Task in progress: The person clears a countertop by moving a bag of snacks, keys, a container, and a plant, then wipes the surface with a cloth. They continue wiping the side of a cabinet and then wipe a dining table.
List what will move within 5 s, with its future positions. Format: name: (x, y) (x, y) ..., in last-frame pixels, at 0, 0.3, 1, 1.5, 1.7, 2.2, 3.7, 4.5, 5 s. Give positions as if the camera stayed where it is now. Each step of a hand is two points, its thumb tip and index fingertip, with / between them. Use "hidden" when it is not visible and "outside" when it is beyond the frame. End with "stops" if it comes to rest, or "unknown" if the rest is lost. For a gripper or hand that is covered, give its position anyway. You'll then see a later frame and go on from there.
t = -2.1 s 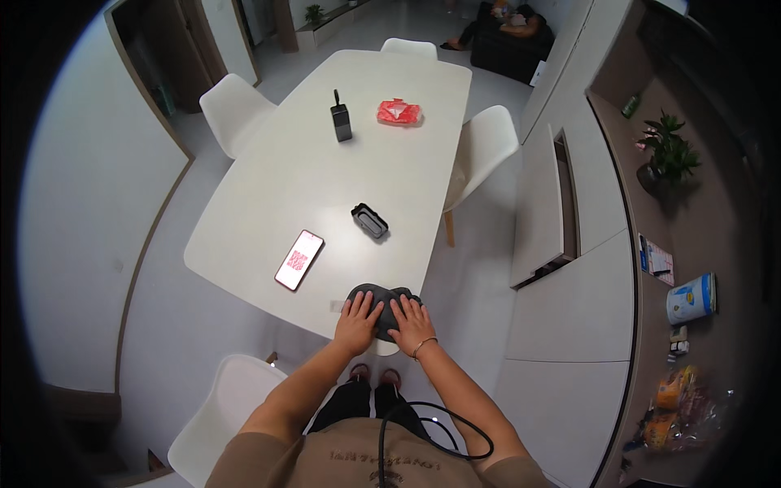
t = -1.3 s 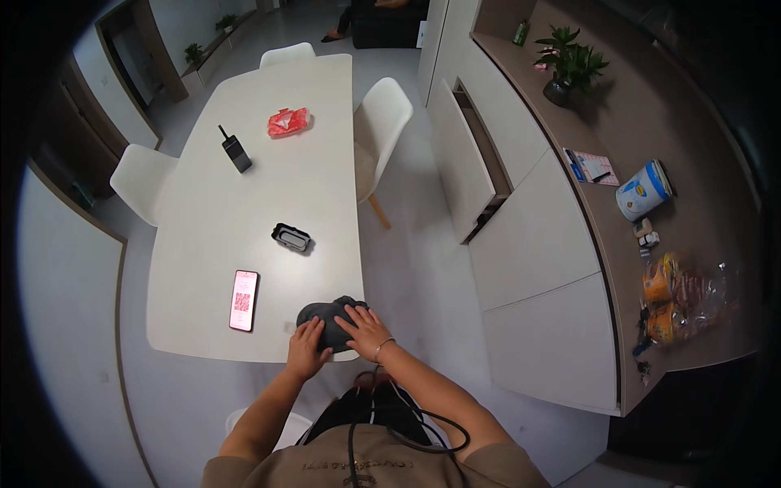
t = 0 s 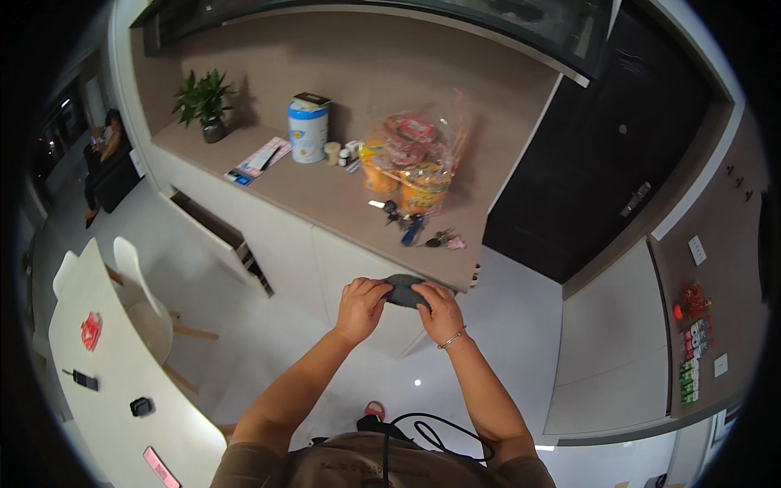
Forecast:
dark gray cloth: (404, 290) (441, 271) (446, 261) (447, 264) (448, 265) (440, 261) (449, 248) (457, 251) (402, 244)
bunch of keys: (417, 228) (417, 228) (417, 228) (417, 228) (418, 223) (408, 214) (378, 211) (357, 201) (348, 198)
left hand: (383, 300)/(390, 288) (428, 292)/(429, 273) (426, 275)/(430, 256) (430, 272)/(434, 259) (445, 244)/(448, 238) (425, 226)/(427, 219) (372, 221)/(378, 206) (349, 211)/(358, 197) (339, 207)/(349, 193)
right hand: (422, 307)/(416, 288) (462, 291)/(456, 272) (461, 279)/(458, 261) (457, 285)/(459, 267) (454, 280)/(454, 258) (455, 277)/(452, 259) (444, 261)/(445, 246) (445, 263)/(449, 246) (393, 261)/(397, 242)

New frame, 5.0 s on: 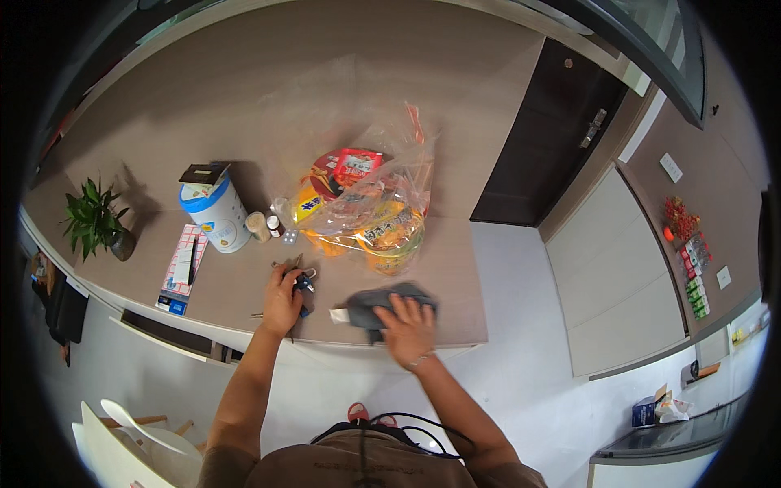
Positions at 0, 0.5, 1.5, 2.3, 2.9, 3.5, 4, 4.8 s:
dark gray cloth: (388, 310) (379, 316) (412, 302) (389, 293) (393, 286) (367, 250) (364, 222) (469, 280)
clear plastic bag of snacks: (361, 207) (361, 207) (364, 201) (350, 203) (290, 219) (243, 249) (235, 252) (381, 222)
bunch of keys: (301, 285) (265, 284) (235, 287) stops
left hand: (295, 293)/(298, 272) (260, 291)/(262, 271) (331, 256)/(312, 208) (316, 243)/(295, 231) (261, 272)/(242, 254) (225, 303)/(200, 297) (217, 308)/(200, 305) (344, 265)/(322, 253)
right hand: (387, 333)/(381, 310) (360, 341)/(367, 313) (402, 322)/(403, 298) (377, 313)/(379, 288) (374, 307)/(376, 283) (346, 268)/(347, 246) (334, 239)/(333, 221) (455, 298)/(456, 277)

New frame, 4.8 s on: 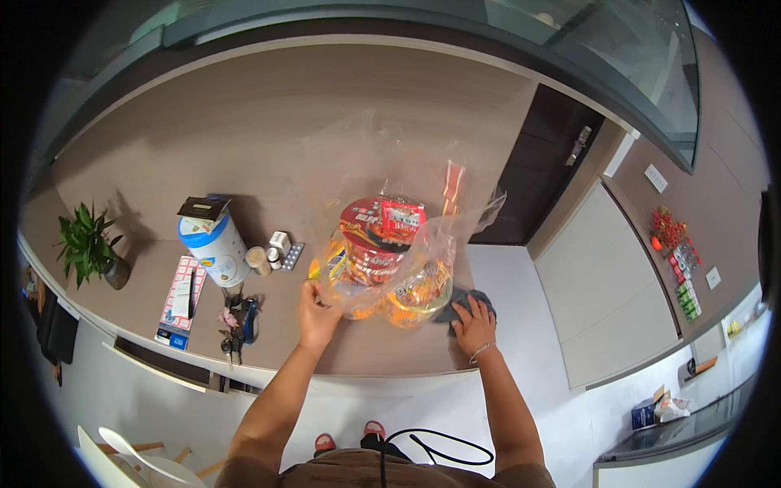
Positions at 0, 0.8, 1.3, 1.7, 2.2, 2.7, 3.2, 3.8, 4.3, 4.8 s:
dark gray cloth: (467, 307) (457, 343) (424, 333) (410, 337) (330, 309) (319, 330) (320, 339) (357, 336) (376, 337) (450, 346)
clear plastic bag of snacks: (386, 259) (424, 235) (419, 240) stops
bunch of keys: (239, 321) (239, 321) (239, 321) (239, 321) (239, 321) (244, 313) (249, 310) (258, 294) (278, 308) (395, 312)
left hand: (348, 299)/(326, 288) (397, 281)/(375, 259) (397, 342)/(398, 320) (386, 353)/(392, 338) (315, 340)/(313, 319) (268, 343)/(254, 312) (246, 318)/(249, 302) (267, 312)/(267, 299) (282, 335)/(286, 319) (397, 337)/(405, 323)
right hand: (454, 325)/(455, 305) (450, 361)/(449, 340) (417, 347)/(424, 321) (420, 360)/(425, 332) (340, 328)/(341, 301) (306, 353)/(327, 320) (326, 361)/(325, 331) (364, 355)/(362, 327) (384, 355)/(383, 332) (466, 358)/(459, 339)

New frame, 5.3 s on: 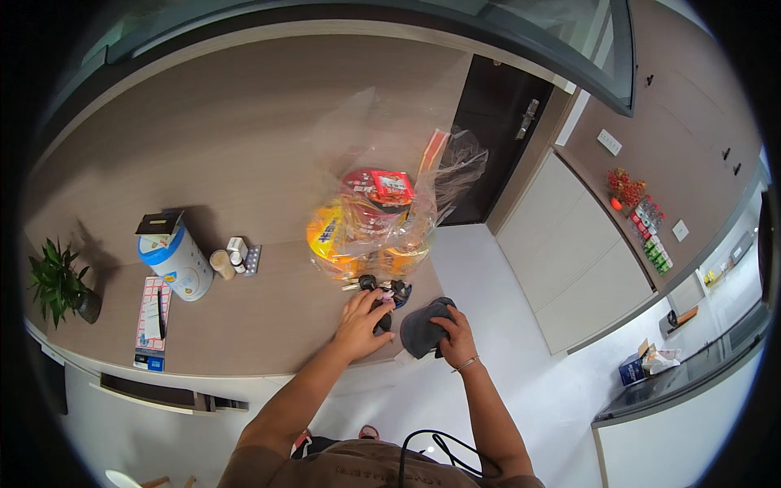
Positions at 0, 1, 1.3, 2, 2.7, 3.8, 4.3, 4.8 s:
dark gray cloth: (426, 328) (384, 352) (302, 358) (279, 316) (280, 298) (264, 303) (175, 323) (198, 327)
bunch of keys: (384, 296) (368, 296) stops
red and white label sheets with pen: (154, 321) (154, 321) (154, 321) (154, 321) (154, 321) (134, 317) (120, 318) (118, 323)
left hand: (391, 331)/(392, 303) (306, 341)/(312, 333) (246, 356)/(250, 347) (227, 326)/(226, 310) (212, 296)/(202, 282) (153, 317)/(151, 305) (141, 313)/(135, 301) (193, 278)/(153, 255)
right hand: (446, 336)/(434, 320) (394, 365)/(385, 345) (317, 370)/(306, 349) (278, 335)/(279, 316) (280, 323)/(280, 301) (259, 327)/(265, 305) (178, 344)/(177, 325) (205, 349)/(201, 331)

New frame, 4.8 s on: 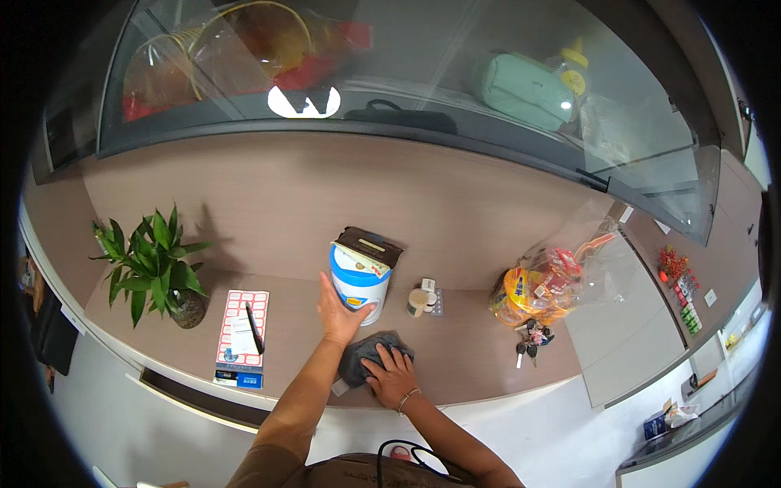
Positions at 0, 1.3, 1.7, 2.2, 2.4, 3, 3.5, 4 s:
dark gray cloth: (371, 357) (347, 301) (330, 341) (411, 371) (440, 355) stops
white can with blue lid: (361, 279) (270, 273) stops
small jar and medicine bottles: (422, 298) (422, 298) (422, 298) (422, 298) (422, 298) (420, 296) (419, 296) (403, 298)
silver pill blister pack: (437, 303) (437, 303) (437, 303) (437, 303) (437, 303) (437, 303) (433, 305) (417, 312)
left hand: (369, 308)/(319, 275) (282, 304)/(240, 275) (314, 359)/(314, 342) (392, 385)/(392, 375) (423, 366)/(422, 357) (419, 315)/(400, 283) (423, 314)/(415, 282) (405, 316)/(400, 292)
right hand: (368, 380)/(362, 361) (336, 316)/(338, 299) (323, 365)/(322, 341) (401, 396)/(401, 373) (431, 378)/(433, 355) (446, 320)/(444, 313) (434, 299)/(434, 295) (411, 299)/(407, 298)

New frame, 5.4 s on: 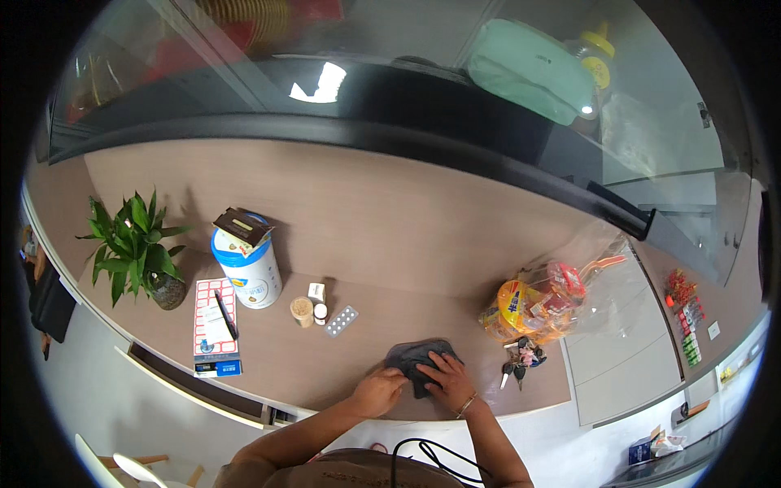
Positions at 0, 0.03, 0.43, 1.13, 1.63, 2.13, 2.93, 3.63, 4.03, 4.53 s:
dark gray cloth: (421, 364) (421, 362) (421, 322) (396, 302) (408, 334) (400, 321) (455, 313) (463, 368) (467, 371) (441, 363)
small jar and medicine bottles: (310, 306) (310, 306) (310, 306) (310, 306) (310, 306) (312, 305) (339, 298) (423, 299) (439, 302) (441, 300)
silver pill blister pack: (342, 321) (342, 321) (342, 321) (342, 321) (342, 321) (342, 321) (342, 321) (342, 321) (342, 321) (325, 331)
left hand: (398, 384)/(404, 375) (396, 380)/(403, 371) (349, 345)/(350, 328) (338, 356)/(334, 340) (336, 357)/(334, 342) (317, 332)/(294, 294) (338, 322)/(340, 281) (421, 319)/(418, 285) (434, 320)/(426, 283) (323, 337)/(320, 320)
right hand: (429, 382)/(421, 365) (430, 378)/(422, 360) (416, 343)/(414, 321) (391, 313)/(385, 299) (399, 357)/(394, 340) (392, 337)/(386, 318) (448, 328)/(447, 310) (456, 385)/(456, 365) (456, 388)/(456, 368) (431, 381)/(428, 361)

